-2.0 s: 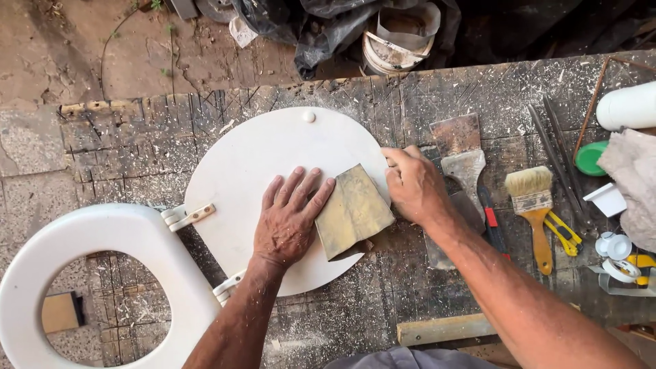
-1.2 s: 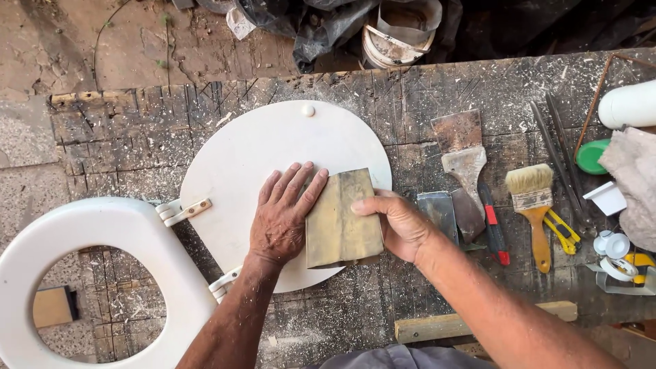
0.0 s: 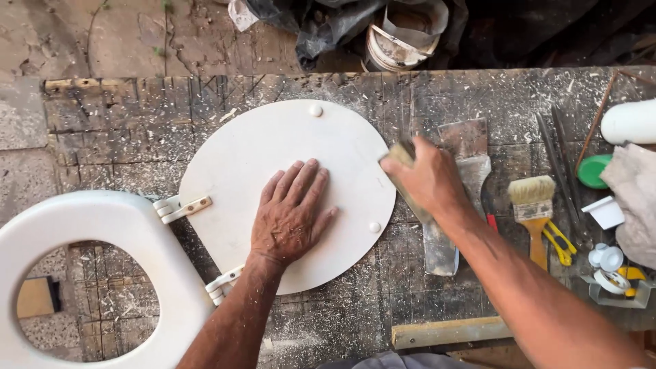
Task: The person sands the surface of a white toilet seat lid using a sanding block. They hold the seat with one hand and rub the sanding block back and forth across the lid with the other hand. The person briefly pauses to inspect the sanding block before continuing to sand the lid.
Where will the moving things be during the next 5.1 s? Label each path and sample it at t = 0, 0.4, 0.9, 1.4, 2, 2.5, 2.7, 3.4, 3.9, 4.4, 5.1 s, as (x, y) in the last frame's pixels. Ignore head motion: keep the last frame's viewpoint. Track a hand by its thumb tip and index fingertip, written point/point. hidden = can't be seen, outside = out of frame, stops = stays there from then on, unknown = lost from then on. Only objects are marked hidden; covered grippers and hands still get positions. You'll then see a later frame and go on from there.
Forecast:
sanding block wrapped in yellowish sandpaper: (406, 179) (406, 179) (401, 149) (405, 157) (406, 158) (380, 188) (370, 169) (371, 188) (393, 156) (395, 198) (385, 153)
left hand: (336, 209)/(327, 171) (338, 212)/(328, 170) (339, 212)/(328, 170) (340, 215)/(328, 169) (339, 216)/(327, 171) (328, 206)/(326, 168) stops
right hand: (387, 169)/(403, 161) (385, 173)/(404, 166) (382, 138)/(400, 132) (383, 147)/(406, 148) (385, 153)/(409, 154) (363, 196)/(391, 192) (359, 170)/(383, 173) (353, 196)/(384, 192) (374, 163)/(404, 160) (383, 208)/(408, 201) (367, 152)/(394, 160)

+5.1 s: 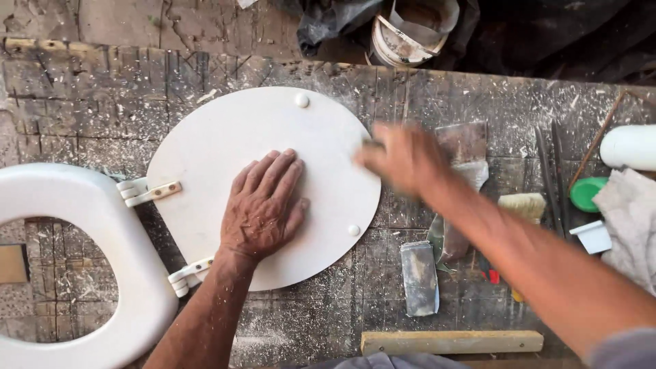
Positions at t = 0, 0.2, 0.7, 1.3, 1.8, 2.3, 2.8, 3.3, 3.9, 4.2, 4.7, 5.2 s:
sanding block wrapped in yellowish sandpaper: (374, 154) (382, 159) (379, 202) (413, 274) (414, 251) (382, 220) (384, 222) (389, 204) (393, 204) (343, 114) (357, 122) (362, 135)
left hand: (304, 203)/(302, 162) (304, 201)/(301, 162) (306, 202)/(303, 160) (378, 196)/(371, 136) (382, 263)/(377, 196) (321, 260)/(326, 211) stops
right hand: (355, 151)/(383, 162) (361, 161)/(390, 166) (364, 227)/(392, 216) (395, 259)/(413, 259) (402, 233)/(425, 242) (372, 195)/(397, 197) (371, 196)/(414, 190) (370, 179)/(395, 166) (375, 179)/(402, 171) (316, 87)/(342, 97) (330, 98)/(360, 108) (332, 116)/(366, 99)

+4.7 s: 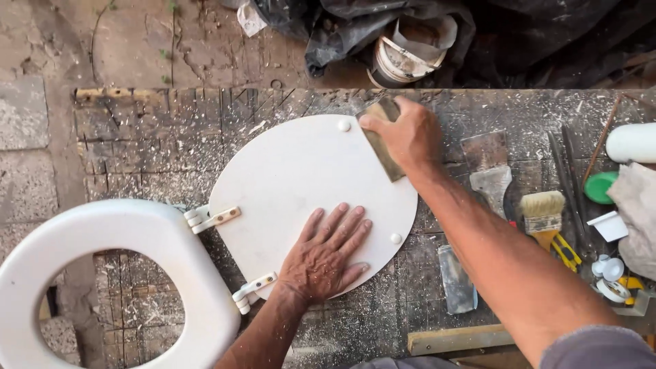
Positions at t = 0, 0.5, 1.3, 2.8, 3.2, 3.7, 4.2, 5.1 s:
sanding block wrapped in yellowish sandpaper: (384, 138) (390, 149) (418, 249) (416, 234) (416, 232) (344, 196) (335, 213) (335, 213)
wide rusty putty knife: (490, 176) (490, 176) (490, 176) (490, 176) (490, 176) (490, 176) (488, 180) (446, 227)
left hand: (367, 267)/(370, 221) (366, 268)/(368, 221) (365, 267)/(368, 221) (366, 266)/(371, 220) (366, 265)/(371, 220) (354, 257)/(327, 202) (355, 242)/(337, 194) (334, 239)/(328, 190)
right hand: (362, 120)/(390, 126) (366, 135)/(393, 118) (400, 229)/(430, 227) (403, 206)/(422, 217) (406, 207)/(424, 214) (344, 166)/(356, 173) (482, 172)/(512, 170) (434, 208)/(434, 192)

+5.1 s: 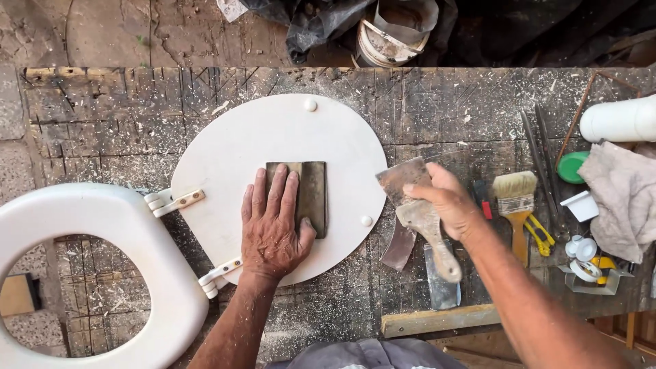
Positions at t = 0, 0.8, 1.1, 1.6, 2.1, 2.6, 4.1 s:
wide rusty putty knife: (417, 211) (411, 188) (407, 186) (411, 184) (405, 182) (406, 185) (448, 192)
right hand: (405, 192)/(407, 176) (394, 165)/(400, 159) (394, 165)/(399, 157) (385, 157)/(411, 142) (387, 163)/(393, 153) (388, 166)/(399, 152) (487, 214)/(501, 200)

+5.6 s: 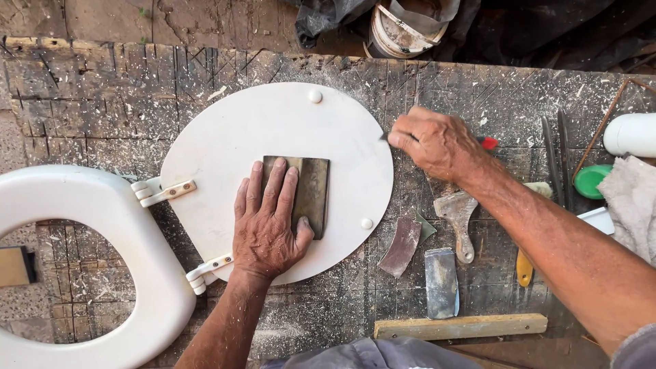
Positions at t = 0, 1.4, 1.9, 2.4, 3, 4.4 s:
sanding block wrapped in yellowish sandpaper: (303, 195) (303, 195) hidden hidden (382, 153) (369, 169)
red and black utility knife: (441, 140) (500, 169) stops
right hand: (391, 133)/(399, 144) (353, 180)/(361, 176) unknown

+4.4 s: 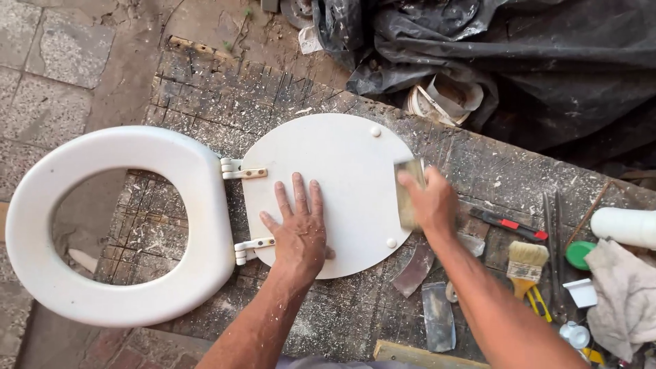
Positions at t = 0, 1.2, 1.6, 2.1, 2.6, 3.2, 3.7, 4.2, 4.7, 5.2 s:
sanding block wrapped in yellowish sandpaper: (410, 194) (408, 198) (415, 246) (417, 194) (414, 178) (414, 219) (416, 223) (414, 134) (416, 181) (408, 215)
right hand: (396, 175)/(419, 189) (392, 189)/(420, 197) (398, 233)/(422, 243) (400, 208)/(426, 187) (394, 206)/(415, 210) (402, 240)/(419, 241) (411, 239)/(427, 234) (411, 152)/(424, 160) (412, 212)/(424, 210) (404, 234)/(416, 241)

